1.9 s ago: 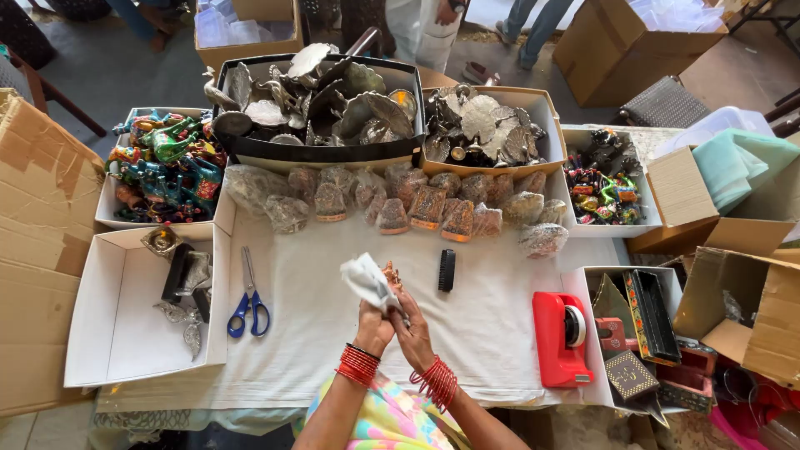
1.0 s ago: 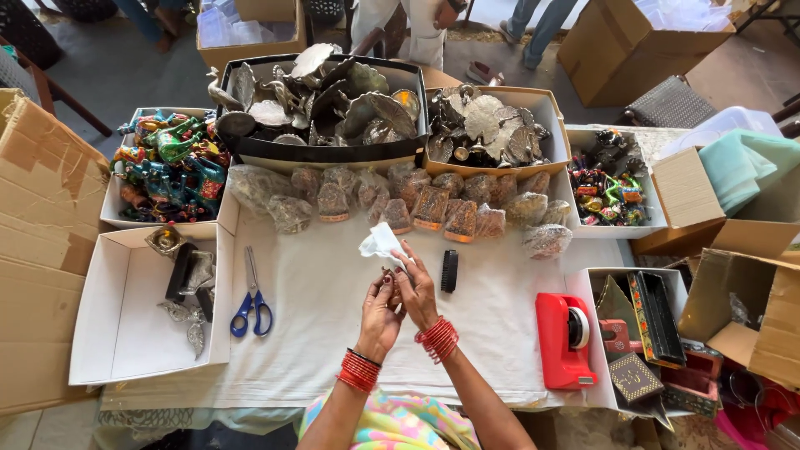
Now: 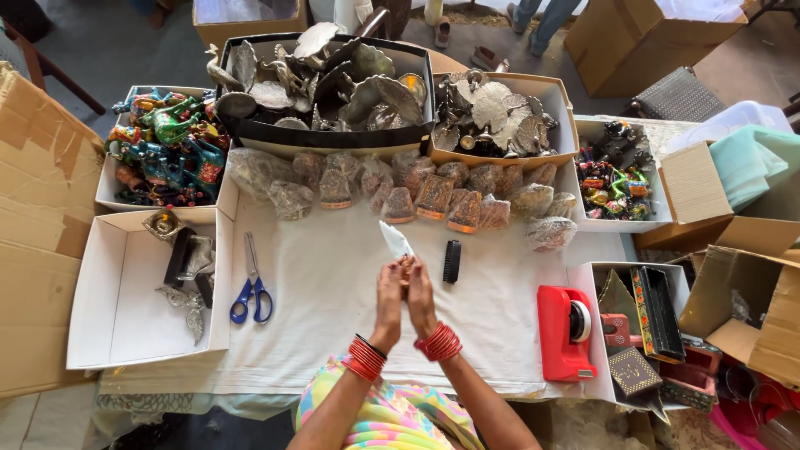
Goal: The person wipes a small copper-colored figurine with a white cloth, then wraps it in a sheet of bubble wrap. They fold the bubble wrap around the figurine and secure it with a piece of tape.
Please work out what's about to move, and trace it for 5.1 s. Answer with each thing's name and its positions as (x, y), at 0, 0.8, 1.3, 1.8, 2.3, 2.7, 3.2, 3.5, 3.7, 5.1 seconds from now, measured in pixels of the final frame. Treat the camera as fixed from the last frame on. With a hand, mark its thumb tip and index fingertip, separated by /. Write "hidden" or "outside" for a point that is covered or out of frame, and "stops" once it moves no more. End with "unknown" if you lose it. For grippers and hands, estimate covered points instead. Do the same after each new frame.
small copper-colored figurine: (405, 271) hidden hidden (403, 281) (401, 282) (399, 284) (397, 285) (398, 290) (399, 295) (403, 290)
white cloth: (396, 243) (409, 247) (414, 241) (413, 243) (410, 249) (413, 267) (438, 275) (412, 254) (409, 252) (416, 255)
left hand: (395, 268)/(406, 266) (388, 267)/(393, 251) (392, 266)/(405, 251) (393, 266)/(408, 249) (395, 270)/(400, 253) (418, 288)/(425, 276) (375, 262)/(413, 265) (375, 265)/(408, 270) (380, 273)/(404, 275) (387, 273)/(407, 264)
right hand: (416, 267)/(409, 249) (405, 283)/(401, 257) (412, 266)/(416, 240) (418, 266)/(417, 241) (410, 275)/(411, 251) (427, 257)/(418, 249) (456, 260)/(438, 252) (407, 288)/(410, 266) (406, 289)/(403, 273) (422, 294)/(406, 278)

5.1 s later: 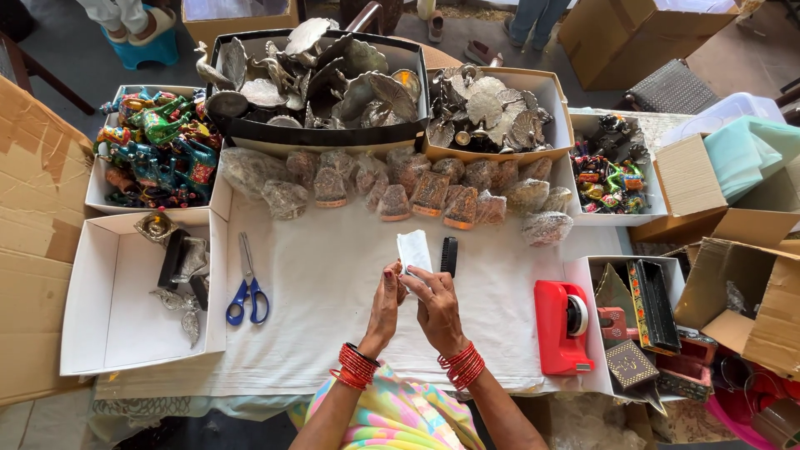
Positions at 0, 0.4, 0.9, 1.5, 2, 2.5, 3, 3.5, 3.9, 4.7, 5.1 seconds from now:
small copper-colored figurine: (401, 289) (404, 286) hidden hidden hidden (405, 297) (392, 289) (379, 281) (395, 298) hidden hidden
white cloth: (414, 254) (416, 253) (414, 262) (417, 264) (418, 266) (418, 267) (404, 253) (401, 269) (415, 249) (398, 270) (419, 254)
left hand: (385, 272)/(405, 262) (391, 275)/(408, 266) (389, 278)/(403, 264) (396, 282)/(410, 267) (392, 283)/(408, 262) (387, 276)/(414, 271) (371, 274)/(408, 272) (363, 266)/(379, 251) (386, 279)/(401, 272) (364, 272)/(395, 266) (405, 283)/(418, 278)
right hand: (421, 292)/(405, 276) (421, 288)/(409, 277) (420, 301)/(406, 290) (420, 298)/(419, 286) (414, 300)/(414, 289) (421, 294)/(415, 279) (394, 309)/(396, 279) (386, 315)/(389, 283) (409, 268)/(409, 245) (388, 319)/(384, 290) (415, 271)/(412, 250)

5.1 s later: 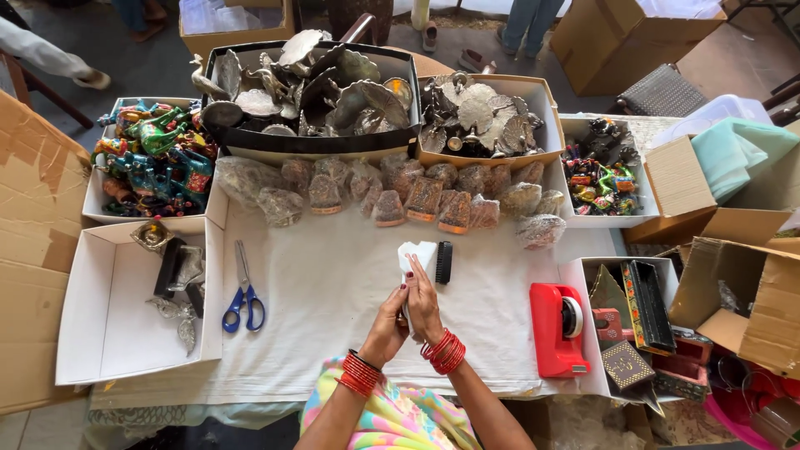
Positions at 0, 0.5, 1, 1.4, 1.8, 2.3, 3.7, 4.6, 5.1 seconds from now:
white cloth: (415, 259) (418, 267) (401, 265) (393, 277) (393, 276) (403, 264) (401, 271) (381, 282) (390, 279)
left hand: (402, 288)/(415, 283) (395, 298)/(408, 291) (386, 285)/(401, 276) (378, 277)/(391, 265) (387, 283)/(399, 278) (393, 288)/(398, 290) (389, 289)/(401, 291) (357, 280)/(383, 274) (366, 286)/(395, 284)
right hand: (411, 276)/(409, 255) (417, 276)/(416, 254) (400, 302)/(402, 277) (393, 315)/(398, 289) (414, 281)/(401, 286) (416, 281)/(404, 283) (415, 273)/(398, 278) (385, 320)/(387, 291) (393, 304)/(398, 278)

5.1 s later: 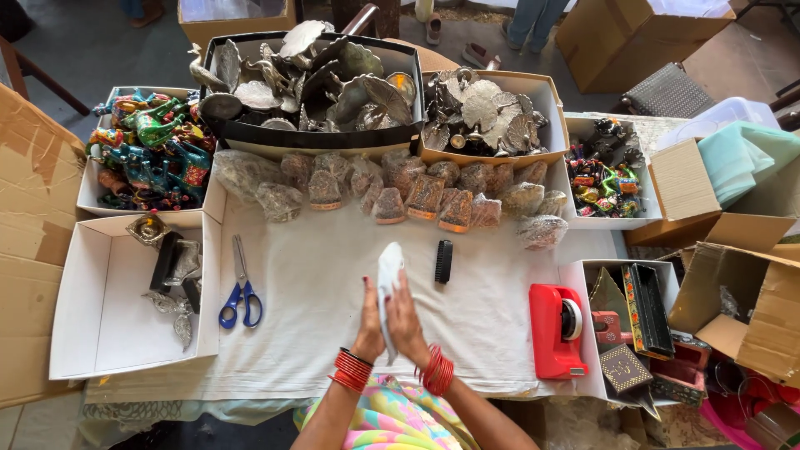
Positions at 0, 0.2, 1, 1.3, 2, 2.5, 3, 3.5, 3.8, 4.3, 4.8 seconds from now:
small copper-colored figurine: hidden hidden hidden (365, 302) hidden hidden (383, 293) (389, 292) stops
white cloth: (389, 275) (384, 275) (389, 281) (386, 275) (384, 259) (385, 262) (371, 259) (370, 265) (382, 259) (376, 265) (382, 270)
left hand: (364, 282)/(393, 280) (357, 280)/(384, 274) (367, 278)/(395, 278) (345, 272)/(385, 273) (363, 267)/(388, 263) (367, 277)/(377, 268) (375, 279)/(383, 271) (378, 280)/(383, 277) (371, 277)/(377, 273) (366, 277)/(376, 275) (381, 284)/(399, 277)
right hand: (392, 300)/(396, 274) (383, 310)/(390, 279) (387, 296)/(381, 284) (387, 320)/(384, 301) (384, 303)/(385, 273) (381, 319)/(387, 288) (403, 290)/(387, 277) (411, 278)/(402, 279) (385, 307)/(384, 304) (384, 309)/(391, 279) (410, 272)/(402, 255)

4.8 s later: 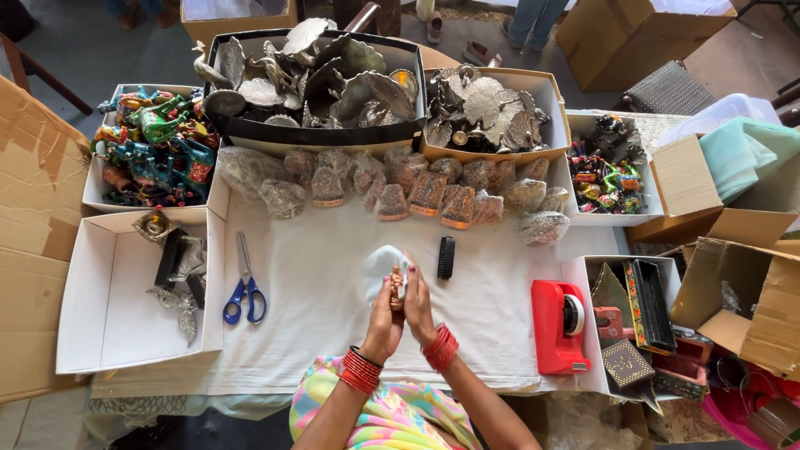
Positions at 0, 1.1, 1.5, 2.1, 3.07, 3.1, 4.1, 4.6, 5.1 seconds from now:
small copper-colored figurine: (396, 289) (389, 279) (386, 280) stops
left hand: (384, 282)/(402, 274) (378, 277)/(387, 270) (371, 276)/(387, 267) (371, 276)/(383, 267) (368, 279)/(386, 265) (367, 279)/(386, 264) (357, 280)/(384, 266) stops
right hand: (413, 270)/(405, 253) (401, 297)/(399, 290) (384, 311)/(387, 297) (393, 304)/(395, 297) (401, 287)/(401, 285) (401, 287)/(400, 285) (402, 282)/(400, 281) (400, 285)/(401, 284) (398, 288)/(401, 283)

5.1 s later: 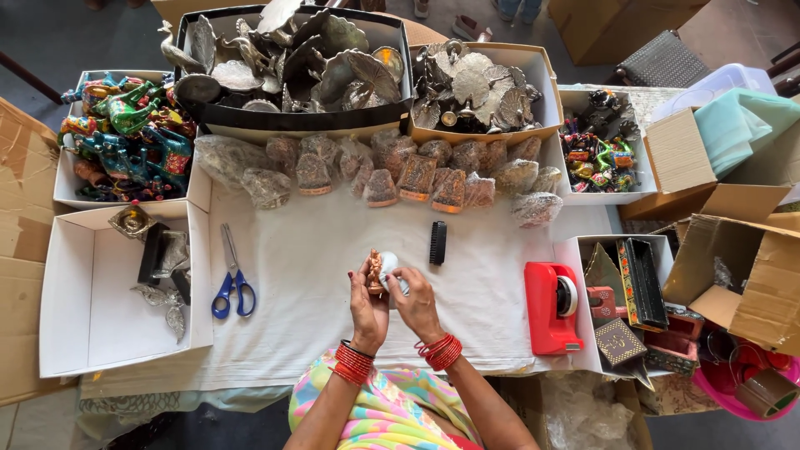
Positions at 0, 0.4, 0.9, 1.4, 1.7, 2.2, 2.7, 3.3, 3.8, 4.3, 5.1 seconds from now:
small copper-colored figurine: (374, 276) (375, 275) (378, 276) (388, 279) (373, 275) (375, 275) (379, 280) (376, 274) (390, 283) (396, 282) (401, 280)
white cloth: (389, 267) (389, 272) (393, 275) (389, 249) (383, 263) (388, 262) (384, 257) (388, 258) (404, 259) (424, 276) (414, 271)
left hand: (349, 272)/(372, 253) (354, 271)/(374, 253) (358, 270)/(374, 254) (370, 272)/(387, 258) (355, 269)/(375, 254) (358, 268)/(377, 254) (359, 268)/(380, 257) (358, 269)/(378, 260) (374, 269)/(394, 263) (381, 270)/(406, 262) (391, 274)/(406, 264)
right hand: (390, 279)/(392, 274) (388, 282)/(391, 277) (392, 277)/(396, 274) (398, 260)/(403, 253) (384, 293)/(386, 280) (385, 294)/(387, 282) (393, 273)/(396, 265) (388, 280)/(390, 269) (414, 250)/(414, 249) (444, 267)/(437, 270) (426, 283)/(424, 282)

